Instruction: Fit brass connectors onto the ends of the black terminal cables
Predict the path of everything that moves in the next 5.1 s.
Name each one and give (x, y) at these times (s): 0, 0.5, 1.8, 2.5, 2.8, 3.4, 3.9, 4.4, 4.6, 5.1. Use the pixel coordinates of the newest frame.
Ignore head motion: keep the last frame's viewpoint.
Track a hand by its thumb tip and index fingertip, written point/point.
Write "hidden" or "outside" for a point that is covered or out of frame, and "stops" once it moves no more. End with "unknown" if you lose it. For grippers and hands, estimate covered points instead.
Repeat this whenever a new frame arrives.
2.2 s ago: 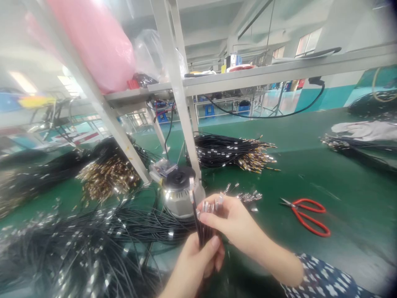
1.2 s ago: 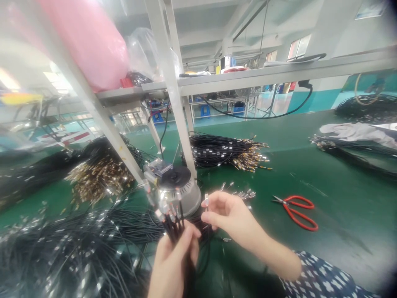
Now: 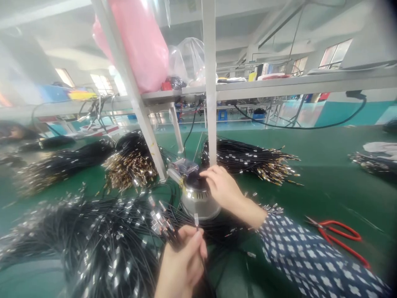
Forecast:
bunch of black cables with silver plugs: (173, 237) (176, 238) (179, 238) (179, 239) (179, 239) (193, 244) (203, 247) (200, 247) (203, 249) (203, 250)
black cable with silver plug: (198, 233) (198, 234) (202, 235) (202, 236) (202, 236) (216, 239) (220, 244) (222, 243) (226, 245) (229, 247)
piece of amber tape: hidden hidden hidden (207, 188) (207, 187) (239, 237) (243, 241) (235, 234) (231, 236) (228, 236)
left hand: (202, 228)/(199, 243) (203, 230)/(199, 241) (205, 233)/(201, 239) (205, 235)/(202, 241) (205, 235)/(202, 241) (221, 239)/(217, 242) (233, 244)/(227, 249) (229, 243)/(219, 227) (231, 246)/(223, 227) (232, 247)/(227, 228)
right hand: (207, 181)/(199, 181) (197, 200)/(197, 207) (204, 192)/(207, 195) (203, 196)/(208, 192) (199, 197)/(205, 189) (240, 225)/(242, 244) (243, 233)/(239, 250) (237, 237)/(238, 242) (234, 239)/(237, 247) (231, 238)/(235, 245)

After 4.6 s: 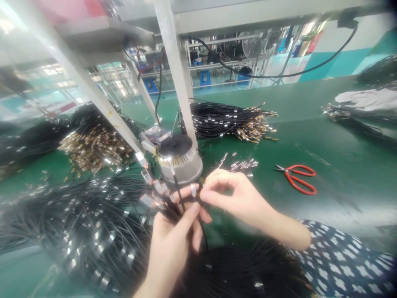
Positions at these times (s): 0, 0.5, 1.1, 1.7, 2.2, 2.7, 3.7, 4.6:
bunch of black cables with silver plugs: (172, 210) (173, 211) (172, 210) (172, 206) (176, 204) (177, 204) (164, 209) (172, 212)
black cable with silver plug: hidden hidden hidden hidden hidden hidden (213, 191) (205, 214)
left hand: (200, 202)/(195, 188) (201, 203)/(199, 188) (196, 198)/(198, 191) (199, 201)/(194, 205) (199, 198)/(200, 203) (204, 202)/(203, 213) (187, 195)/(194, 199) (204, 207)/(200, 209)
right hand: (202, 196)/(205, 202) (200, 195)/(203, 201) (200, 195)/(205, 203) (201, 194)/(201, 202) (200, 193)/(203, 202) (198, 198)/(203, 205) (210, 198)/(216, 205) (205, 225)/(209, 227)

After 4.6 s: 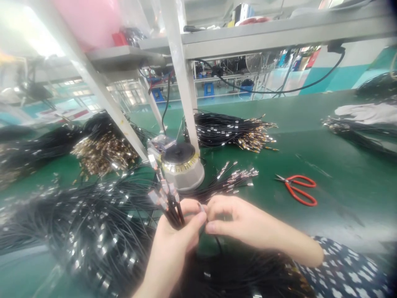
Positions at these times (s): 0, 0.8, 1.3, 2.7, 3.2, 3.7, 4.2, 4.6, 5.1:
bunch of black cables with silver plugs: (175, 215) (191, 211) (189, 210) (188, 218) (190, 213) (188, 209) (190, 210) (192, 211) (197, 209)
black cable with silver plug: (206, 219) (214, 232) (212, 226) (212, 215) (208, 214) (210, 212) (211, 212) (212, 216) hidden
left hand: (205, 211)/(201, 214) (215, 211)/(212, 210) (212, 208)/(207, 204) (214, 214)/(210, 207) (214, 211)/(206, 208) (212, 209)/(211, 213) (216, 212)/(213, 217) (217, 215)/(215, 219) (219, 211)/(213, 206)
right hand: (205, 229)/(209, 232) (224, 215)/(223, 213) (217, 203)/(218, 208) (215, 207)/(221, 214) (216, 207)/(215, 211) (212, 204)/(215, 211) (212, 205)/(216, 209) (216, 197)/(216, 206) (204, 204)/(207, 197)

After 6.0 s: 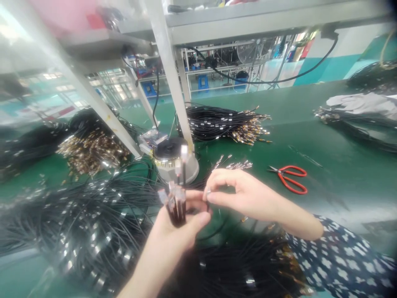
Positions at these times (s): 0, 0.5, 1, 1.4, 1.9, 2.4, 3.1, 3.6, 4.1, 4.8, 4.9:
bunch of black cables with silver plugs: (177, 214) (177, 205) (178, 205) (180, 206) (182, 210) (182, 211) (181, 199) (182, 200) (181, 201) (185, 204) (185, 205)
black cable with silver plug: (207, 201) (193, 198) (192, 199) (201, 201) (204, 204) (204, 203) (203, 204) (200, 199) (201, 201) (203, 206) (202, 209)
piece of amber tape: hidden (213, 198) hidden hidden hidden (205, 197) (203, 195) (203, 193) (201, 193) (216, 206) (219, 208)
left hand: (205, 209)/(201, 199) (201, 198)/(201, 200) (204, 200)/(199, 209) (202, 199)/(198, 187) (205, 205)/(203, 193) (204, 206)/(202, 193) (201, 194)/(202, 193) (206, 199)/(199, 202) (205, 198)/(202, 202) (207, 206)/(205, 212) (208, 212)/(206, 218)
right hand: (209, 198)/(211, 205) (220, 181)/(207, 180) (211, 187)/(206, 189) (212, 192)/(214, 199) (207, 197)/(212, 202) (205, 196)/(211, 201) (204, 195)/(210, 204) (210, 185)/(203, 192) (202, 190)/(206, 198) (199, 200)/(204, 203) (205, 203)/(207, 207)

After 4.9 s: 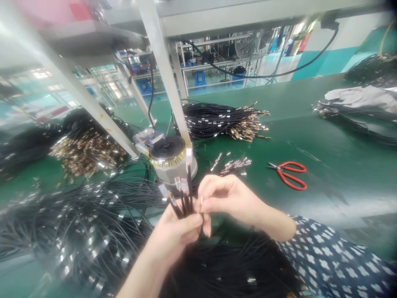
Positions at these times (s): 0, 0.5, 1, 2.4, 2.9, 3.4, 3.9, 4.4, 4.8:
bunch of black cables with silver plugs: (184, 207) (190, 204) (155, 214) (169, 227) (171, 225) (172, 223) (172, 222) (175, 221) (184, 226)
black cable with silver plug: (202, 209) (226, 221) (226, 221) hidden hidden hidden hidden hidden hidden
black cable with silver plug: hidden hidden (210, 189) (195, 214) (197, 213) (198, 213) (198, 212) (196, 209) (204, 209)
piece of amber tape: (218, 208) (233, 219) (233, 219) hidden hidden hidden hidden hidden hidden
piece of amber tape: hidden hidden hidden hidden hidden hidden hidden (203, 178) (205, 193)
left hand: (207, 213)/(205, 219) (208, 201)/(212, 208) (180, 201)/(183, 203) (198, 215)/(197, 217) unknown
right hand: (203, 205)/(206, 208) (197, 196)/(208, 196) (207, 199)/(213, 203) (190, 147)/(190, 149) (182, 131)/(183, 134) (185, 137)/(186, 131) (185, 141)/(188, 133) (205, 178)/(206, 181) (210, 204)/(215, 205)

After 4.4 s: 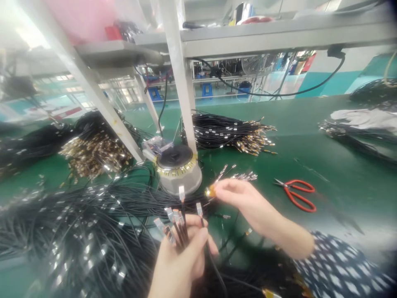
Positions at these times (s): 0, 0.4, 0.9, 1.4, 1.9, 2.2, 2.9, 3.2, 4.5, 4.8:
bunch of black cables with silver plugs: (180, 236) (189, 242) (192, 246) (191, 249) (189, 243) (187, 240) (190, 238) (188, 236) (172, 238) (191, 234)
black cable with silver plug: (203, 224) (210, 225) (213, 228) (213, 229) (211, 226) (211, 226) (214, 230) (211, 229) (258, 286) (258, 286)
black cable with silver plug: hidden hidden hidden hidden hidden hidden hidden hidden (225, 214) (217, 215)
piece of amber tape: (211, 191) (214, 209) (214, 210) (213, 210) (212, 214) (211, 215) (212, 218) hidden (267, 290) (267, 290)
left hand: (208, 225)/(204, 226) (215, 228)/(205, 213) (219, 233)/(210, 215) (218, 234)/(208, 216) (217, 231)/(207, 215) (214, 229)/(209, 225) (217, 229)/(215, 236) (217, 232)/(214, 241) (200, 222)/(201, 219) (223, 229)/(220, 221)
right hand: (213, 192)/(214, 195) (219, 221)/(224, 223) (214, 224)/(221, 224) (213, 219)/(220, 226) (215, 214)/(217, 221) (215, 214)/(216, 218) (213, 216)/(216, 227) (212, 222)/(217, 231) (220, 228)/(224, 231) (218, 226)/(211, 224)

